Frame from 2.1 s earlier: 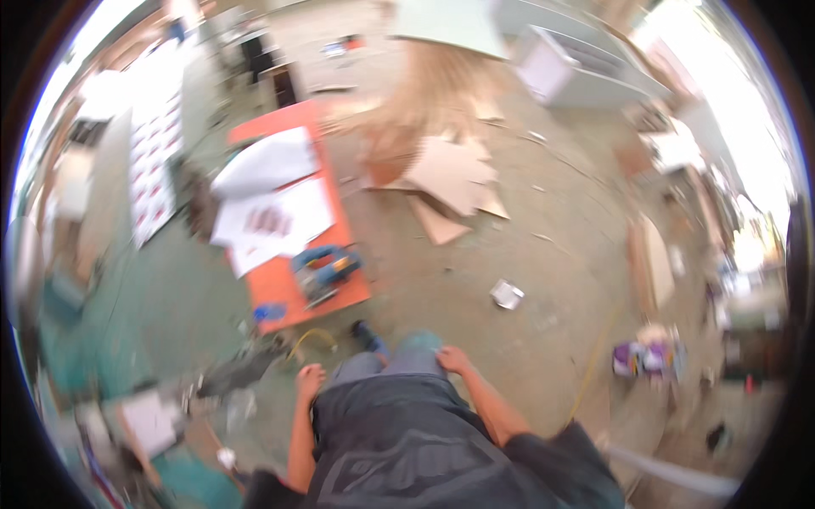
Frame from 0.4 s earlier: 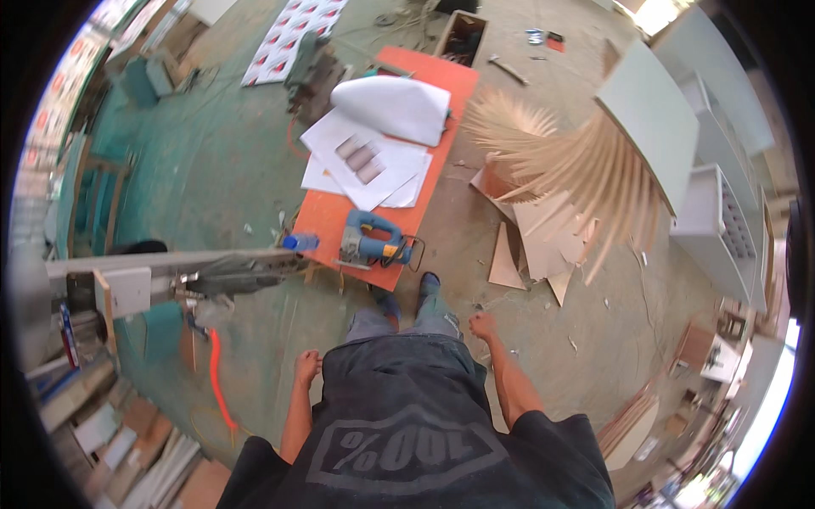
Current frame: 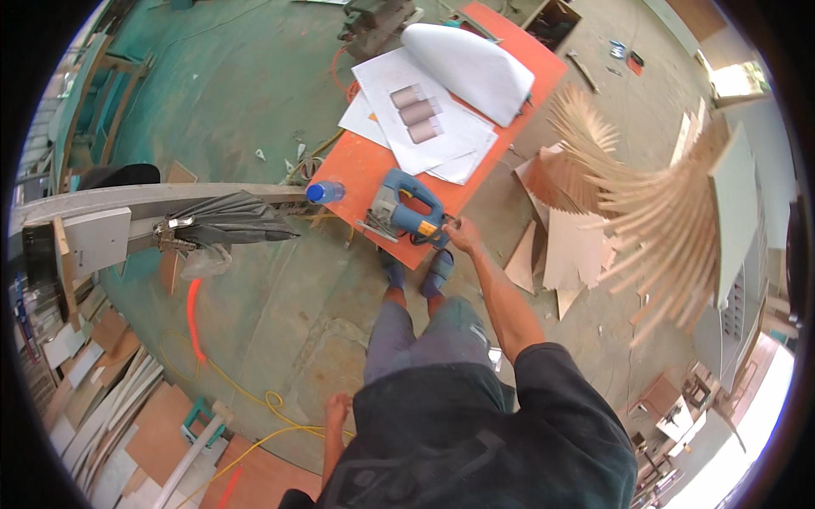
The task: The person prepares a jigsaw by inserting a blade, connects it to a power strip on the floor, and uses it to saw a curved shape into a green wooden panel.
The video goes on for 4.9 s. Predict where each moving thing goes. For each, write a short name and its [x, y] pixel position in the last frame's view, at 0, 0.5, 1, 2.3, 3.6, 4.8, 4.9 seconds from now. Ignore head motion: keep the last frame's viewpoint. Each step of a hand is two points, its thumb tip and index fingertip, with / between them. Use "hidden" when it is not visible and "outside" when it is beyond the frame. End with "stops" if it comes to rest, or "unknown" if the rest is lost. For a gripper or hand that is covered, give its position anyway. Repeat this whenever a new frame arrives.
blue jigsaw with black cord: [405, 211] [390, 216] [403, 315] [146, 394] [52, 302] hidden hidden
left hand: [344, 393]/[348, 396] [390, 403]/[394, 402] [389, 390]/[393, 388] [169, 411]/[162, 407] [68, 306]/[65, 299] [47, 148]/[46, 147] [46, 141]/[45, 140]
right hand: [443, 227]/[454, 223] [414, 201]/[416, 184] [433, 284]/[438, 281] [178, 346]/[168, 332] [88, 275]/[86, 261] [77, 129]/[78, 124] [76, 123]/[77, 118]

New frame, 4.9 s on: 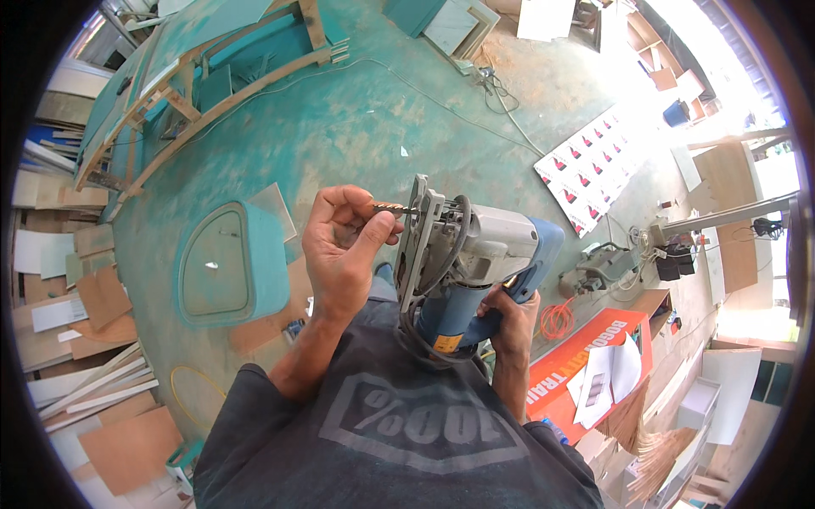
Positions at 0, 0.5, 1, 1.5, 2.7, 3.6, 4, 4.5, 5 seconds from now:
blue jigsaw with black cord: [476, 270] [462, 226] [507, 247] [551, 287] [544, 302] [523, 204] [545, 250] [550, 263] [536, 251]
left hand: [383, 215]/[368, 196] [397, 146]/[399, 141] [421, 262]/[393, 260] [367, 107]/[351, 121] [317, 128]/[316, 127] [432, 199]/[435, 203] [299, 193]/[306, 203] [350, 167]/[333, 168] [474, 185]/[482, 199]
right hand: [490, 294]/[496, 286] [479, 249]/[474, 254] [523, 266]/[521, 269] [561, 308]/[559, 304] [553, 302]/[553, 307] [535, 238]/[540, 225] [548, 262]/[549, 263] [544, 279]/[548, 278] [528, 281]/[532, 276]

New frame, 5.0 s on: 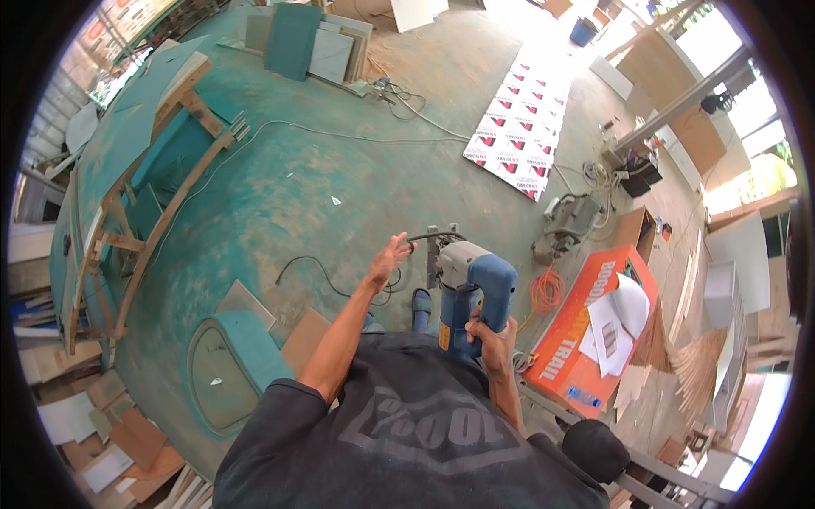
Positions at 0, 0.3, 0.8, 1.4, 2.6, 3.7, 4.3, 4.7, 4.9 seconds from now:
blue jigsaw with black cord: [469, 290] [472, 294] [462, 309] [488, 320] [551, 252] [531, 101] hidden hidden hidden
left hand: [393, 234]/[409, 238] [401, 232]/[396, 254] [365, 266]/[351, 254] [347, 198]/[325, 206] [462, 116]/[450, 119] [517, 97]/[519, 104] [528, 108]/[525, 110] [539, 110]/[537, 112] [537, 110]/[535, 112]
right hand: [470, 324]/[474, 315] [467, 325]/[472, 320] [466, 356]/[471, 345] [509, 329]/[507, 331] [565, 257]/[562, 260] [546, 107]/[539, 96] [594, 168]/[592, 174] [599, 166]/[594, 167] [588, 170]/[584, 173]

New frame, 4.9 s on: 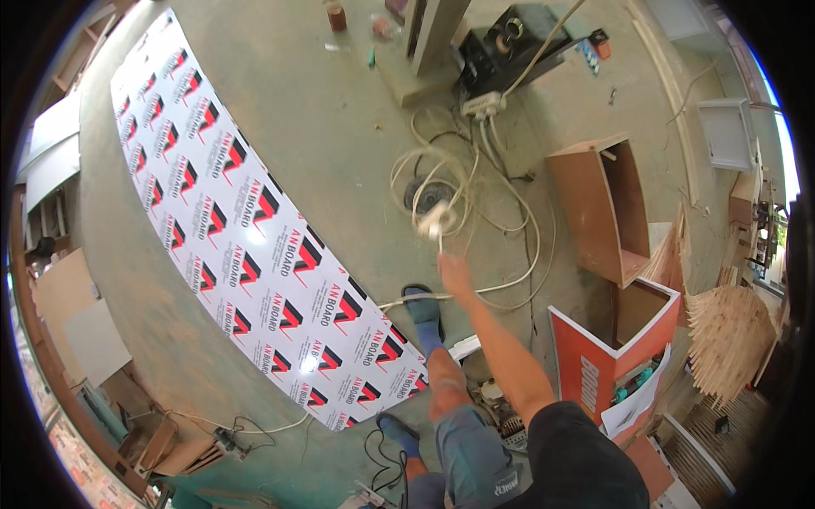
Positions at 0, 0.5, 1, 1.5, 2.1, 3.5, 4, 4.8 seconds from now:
white power strip: [437, 220] [442, 382] [491, 470] outside outside outside outside outside
right hand: [439, 255]/[440, 268] [448, 406]/[451, 424] [496, 503]/[508, 489] outside outside outside outside outside

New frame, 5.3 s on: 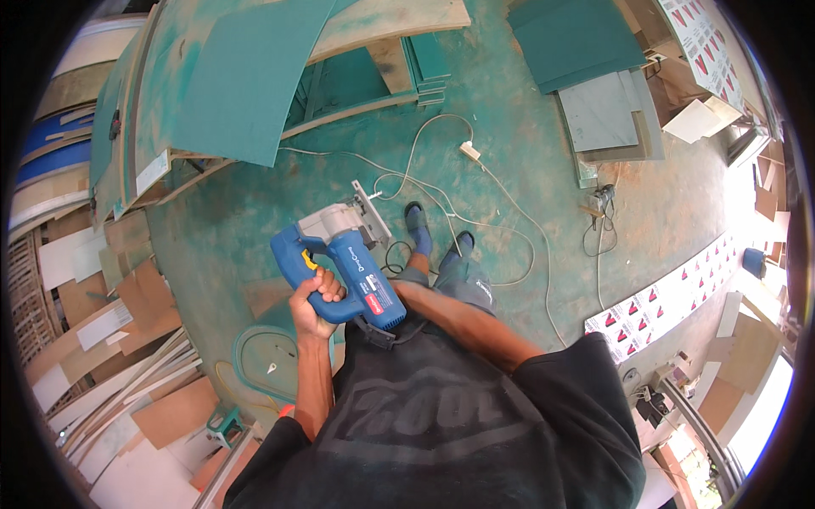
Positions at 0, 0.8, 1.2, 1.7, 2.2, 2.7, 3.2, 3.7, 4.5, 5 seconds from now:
blue jigsaw with black cord: [340, 261] [361, 318] [345, 320] [253, 333] [303, 317] [316, 262] [317, 233] [328, 242] [333, 275] [342, 270]
left hand: [314, 278]/[316, 277] [341, 317]/[349, 320] [331, 324]/[339, 324] [237, 331]/[239, 335] [283, 311]/[285, 315] [311, 252]/[310, 257] [316, 227]/[315, 231] [323, 239]/[322, 242] [336, 291]/[336, 291] [359, 275]/[358, 275]
right hand: [357, 313]/[362, 313] [420, 318]/[431, 312] [550, 218]/[543, 222] [773, 171]/[768, 162] [581, 320]/[568, 313] [532, 375]/[530, 378] [526, 282]/[523, 281] [568, 221]/[562, 223] [486, 171]/[493, 167] [462, 168]/[465, 164]

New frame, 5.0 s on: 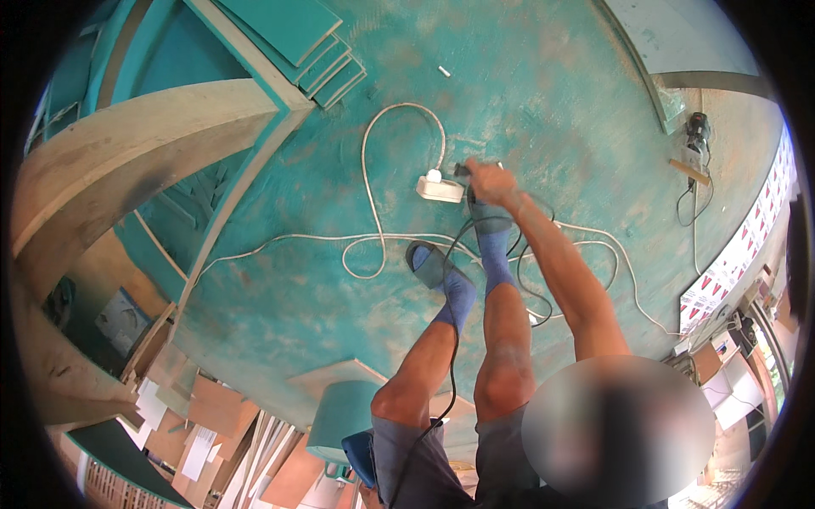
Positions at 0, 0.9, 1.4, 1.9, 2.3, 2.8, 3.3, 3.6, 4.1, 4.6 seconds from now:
blue jigsaw with black cord: [362, 458] [377, 454] [381, 442] [381, 442] [376, 442] [371, 438] [369, 434] [359, 443] [365, 443] [352, 477]
white power strip: [439, 190] [444, 173] [445, 178] [439, 179] stops
left hand: [384, 453]/[384, 448] [390, 447]/[390, 442] [394, 443]/[394, 438] [394, 444]/[394, 439] [392, 445]/[392, 441] [387, 444]/[388, 440] [385, 444]/[385, 440] [379, 458]/[374, 452] [385, 468]/[366, 453] [383, 500]/[361, 474]
right hand: [469, 180]/[471, 166] [460, 185]/[467, 168] [454, 194]/[464, 191] [462, 188]/[469, 186] [458, 192]/[466, 192] [449, 190]/[458, 194] [440, 182]/[451, 184] [450, 213]/[460, 180] [608, 283]/[603, 259] outside/[599, 494]

